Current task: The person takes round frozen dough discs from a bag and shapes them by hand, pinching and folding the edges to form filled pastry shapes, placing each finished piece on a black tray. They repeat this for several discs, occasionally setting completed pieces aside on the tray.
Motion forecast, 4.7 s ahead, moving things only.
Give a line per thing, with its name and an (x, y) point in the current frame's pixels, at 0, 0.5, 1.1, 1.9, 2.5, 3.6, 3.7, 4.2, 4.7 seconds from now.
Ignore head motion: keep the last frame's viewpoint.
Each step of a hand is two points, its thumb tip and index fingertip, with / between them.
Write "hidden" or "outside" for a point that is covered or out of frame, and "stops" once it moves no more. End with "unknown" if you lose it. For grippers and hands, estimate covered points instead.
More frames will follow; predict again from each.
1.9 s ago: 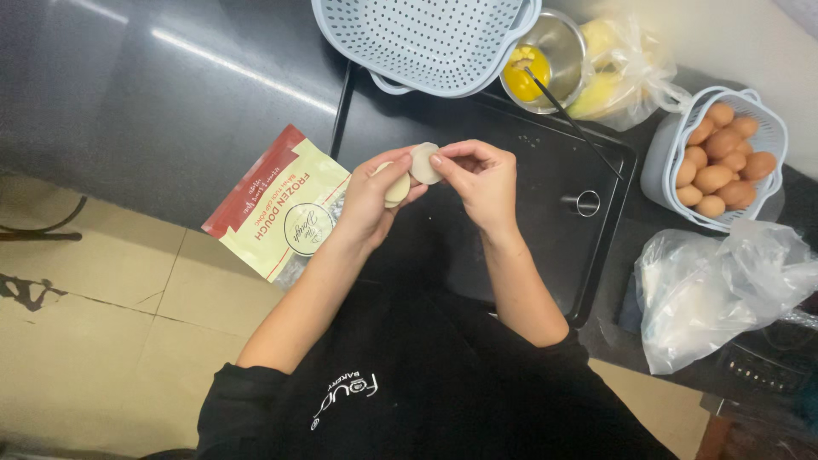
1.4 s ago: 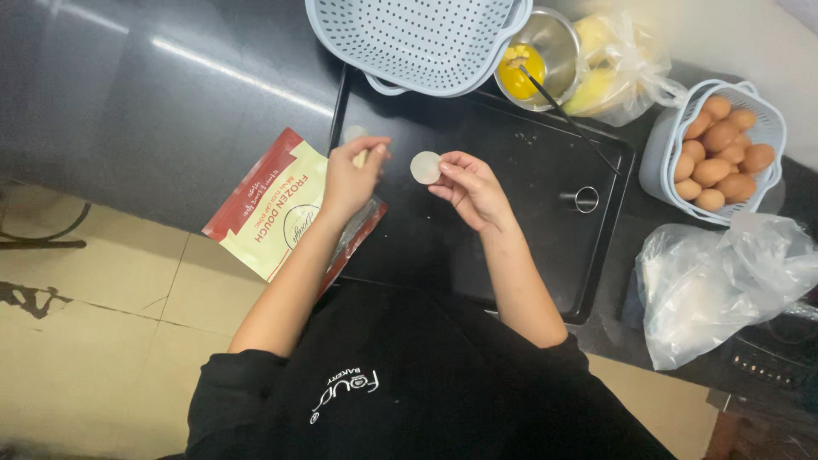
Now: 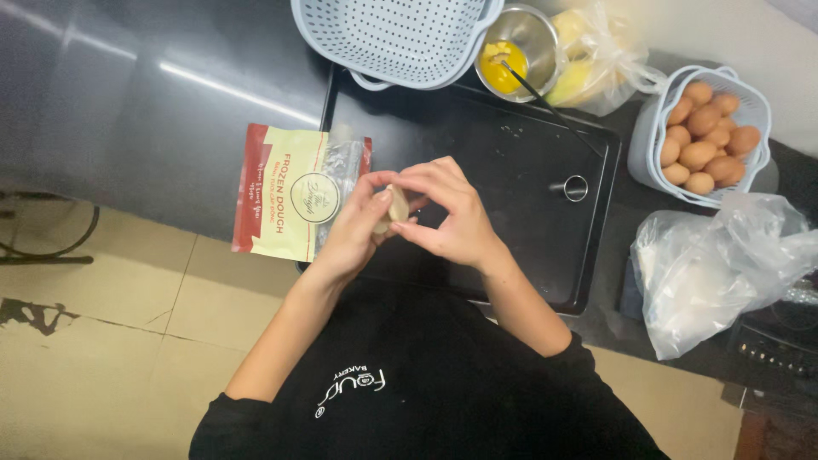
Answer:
thick stack of dough discs: (382, 222) (443, 230) (474, 259) (481, 267) (488, 267) (484, 280) (485, 279) (468, 268) (448, 245)
thin stack of dough discs: (397, 203) (485, 203) (528, 218) (531, 217) (531, 210) (526, 230) (527, 229) (520, 220) (500, 203)
left hand: (383, 191)/(398, 180) (479, 232)/(477, 210) (521, 251)/(518, 235) (526, 250)/(519, 236) (531, 244)/(525, 233) (529, 262)/(518, 251) (529, 262)/(518, 251) (511, 268)/(509, 244) (495, 243)/(491, 221)
right hand: (398, 225)/(401, 183) (495, 231)/(504, 217) (537, 248)/(544, 235) (549, 244)/(553, 228) (552, 241)/(556, 222) (543, 259)/(548, 243) (544, 257)/(549, 242) (532, 245)/(550, 230) (519, 235)/(525, 220)

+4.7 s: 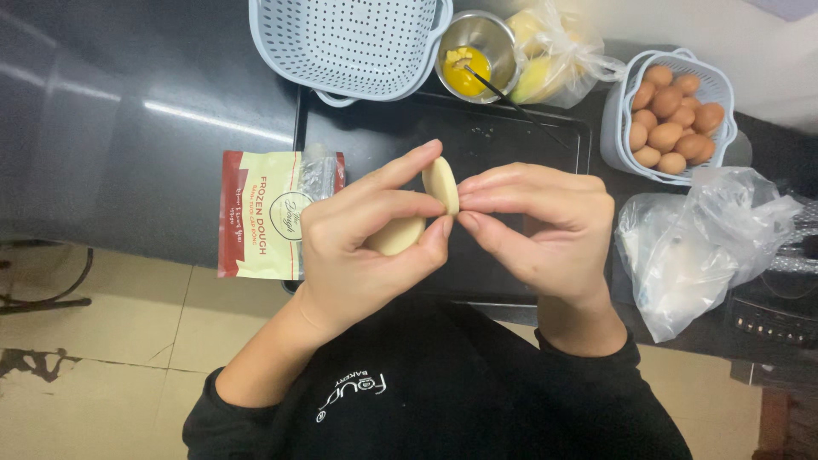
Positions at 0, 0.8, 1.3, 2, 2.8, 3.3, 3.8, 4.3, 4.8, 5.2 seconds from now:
thick stack of dough discs: (396, 233) (387, 232) (380, 231) (371, 233) (365, 219) (365, 219) (378, 231) (350, 214) (362, 225) (363, 226)
thin stack of dough discs: (441, 187) (426, 186) (420, 187) (413, 186) (409, 190) (410, 195) (419, 203) (392, 188) (410, 182) (409, 181)
round dough disc: hidden hidden hidden hidden (424, 194) (439, 186) (437, 193) (430, 151) (375, 130) (375, 130)
left hand: (441, 225)/(433, 204) (431, 218)/(416, 205) (425, 220)/(410, 204) (419, 220)/(406, 204) (411, 219)/(401, 206) (411, 222)/(400, 212) (426, 231)/(406, 217) (387, 214)/(379, 201) (413, 216)/(404, 193) (411, 213)/(404, 190)
right hand: (466, 216)/(466, 199) (450, 215)/(449, 199) (440, 214)/(440, 198) (431, 215)/(435, 196) (439, 190)/(441, 185) (471, 194)/(459, 178) (438, 199)/(443, 183) (452, 164)/(463, 139) (429, 205)/(426, 189) (428, 204)/(426, 191)

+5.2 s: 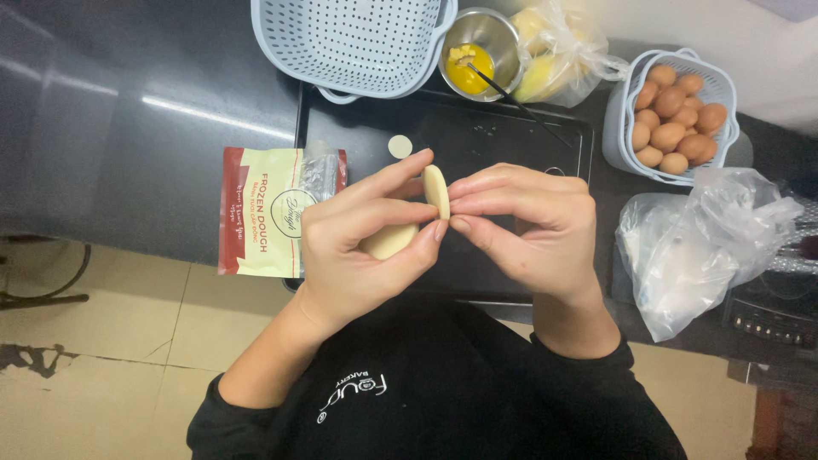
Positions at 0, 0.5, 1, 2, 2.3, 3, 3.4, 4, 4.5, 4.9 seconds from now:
thin stack of dough discs: (436, 193) (432, 186) (432, 189) (432, 193) (430, 193) (428, 188) (423, 182) (419, 188) (413, 179) (424, 184)
left hand: (437, 226)/(432, 202) (434, 221)/(427, 201) (433, 223)/(426, 208) (432, 225)/(428, 210) (429, 228)/(425, 210) (430, 220)/(419, 200) (428, 213)/(413, 198) (420, 221)/(408, 202) (419, 207)/(404, 197) (427, 216)/(415, 199)
right hand: (455, 216)/(454, 203) (454, 214)/(451, 198) (452, 214)/(450, 198) (455, 216)/(453, 204) (451, 220)/(449, 202) (452, 213)/(443, 199) (447, 212)/(442, 192) (440, 213)/(440, 201) (439, 209)/(434, 191) (443, 205)/(442, 195)

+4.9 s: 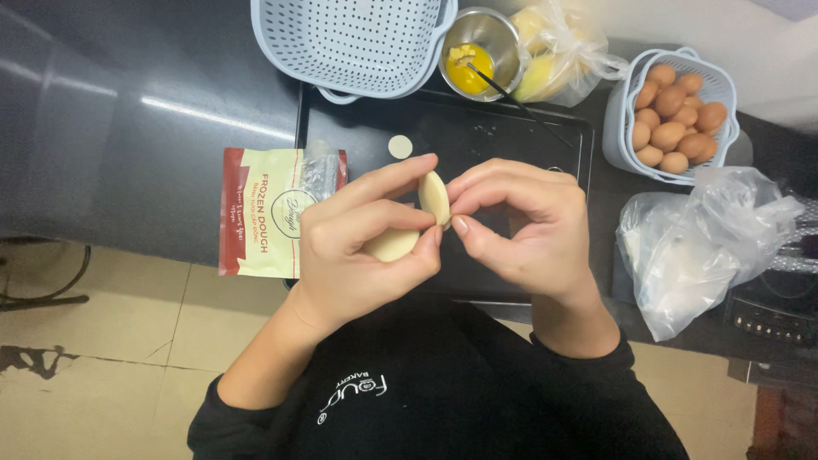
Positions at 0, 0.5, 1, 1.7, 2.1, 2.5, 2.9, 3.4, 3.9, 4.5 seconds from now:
thick stack of dough discs: (392, 243) (390, 234) (386, 231) (381, 228) (375, 231) (349, 216) (371, 229) (380, 235) (387, 240) (391, 242)
thin stack of dough discs: (435, 198) (425, 188) (421, 185) (417, 187) (419, 201) (397, 182) (423, 187) (419, 189) stops
round dough disc: hidden hidden hidden (433, 197) (436, 196) (424, 174) (405, 179) stops
left hand: (438, 231)/(426, 214) (432, 223)/(423, 206) (426, 222)/(419, 202) (422, 220)/(410, 208) (415, 229)/(406, 222) (388, 208)/(383, 203) (421, 219)/(419, 205) (425, 224)/(422, 207) (429, 224)/(422, 209) (427, 225)/(414, 214)
right hand: (454, 218)/(454, 209) (448, 215)/(447, 203) (444, 216)/(440, 194) (437, 209)/(442, 188) (450, 179)/(448, 173) (455, 172)/(462, 148) (440, 215)/(437, 197) (443, 218)/(436, 202) stops

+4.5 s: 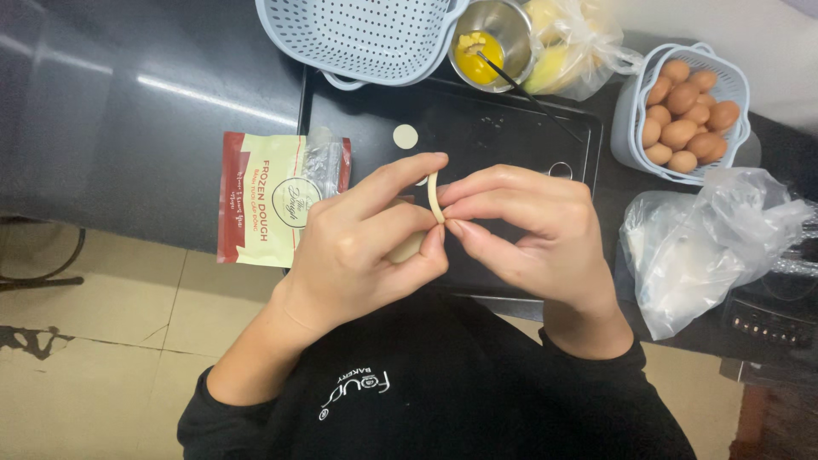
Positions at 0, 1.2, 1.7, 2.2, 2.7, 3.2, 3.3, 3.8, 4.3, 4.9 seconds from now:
thick stack of dough discs: (404, 247) (400, 249) (391, 236) (381, 238) (351, 221) (390, 236) (391, 236) (395, 243) stops
thin stack of dough discs: (435, 198) (436, 203) (434, 197) (424, 198) (404, 185) (433, 187) (433, 187) (430, 193) (427, 195) (428, 199)
round dough disc: hidden hidden hidden (436, 209) (466, 172) hidden hidden hidden hidden hidden
left hand: (441, 230)/(429, 218) (443, 238)/(433, 222) (440, 242)/(425, 221) (424, 235)/(415, 224) (398, 211)/(387, 208) (435, 227)/(428, 209) (435, 227)/(429, 209) (434, 230)/(425, 215) (430, 231)/(418, 219) (429, 234)/(420, 222)
right hand: (458, 223)/(452, 208) (459, 230)/(455, 214) (453, 221)/(455, 209) (438, 224)/(445, 196) (480, 174)/(493, 156) (457, 214)/(451, 201) (458, 216)/(452, 203) (456, 221)/(449, 206) (446, 222)/(444, 207) (445, 224)/(443, 210)

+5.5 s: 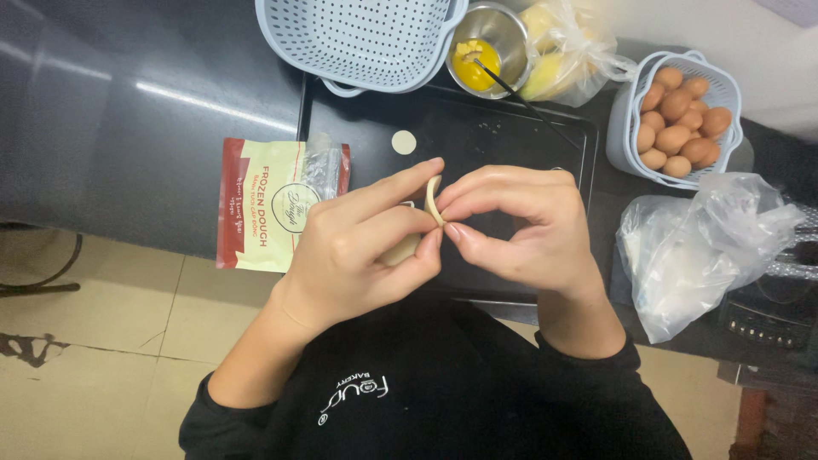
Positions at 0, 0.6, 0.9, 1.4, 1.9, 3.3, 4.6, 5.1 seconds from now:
thick stack of dough discs: (400, 249) (392, 237) (392, 234) (381, 237) (393, 232) (395, 250) stops
thin stack of dough discs: (433, 201) (435, 198) (425, 185) (444, 213) (432, 183) (433, 207) stops
round dough disc: hidden hidden (434, 194) (470, 174) hidden hidden hidden hidden
left hand: (434, 236)/(425, 224) (432, 234)/(426, 220) (432, 226)/(429, 205) (421, 241)/(425, 230) (434, 225)/(430, 208) (431, 235)/(424, 224) (427, 237)/(423, 228) (424, 235)/(418, 227)
right hand: (449, 227)/(447, 212) (452, 219)/(456, 210) (436, 219)/(441, 190) (489, 156)/(484, 155) (449, 218)/(450, 201) (448, 228)/(447, 214) (449, 230)/(444, 215) (445, 231)/(441, 206)

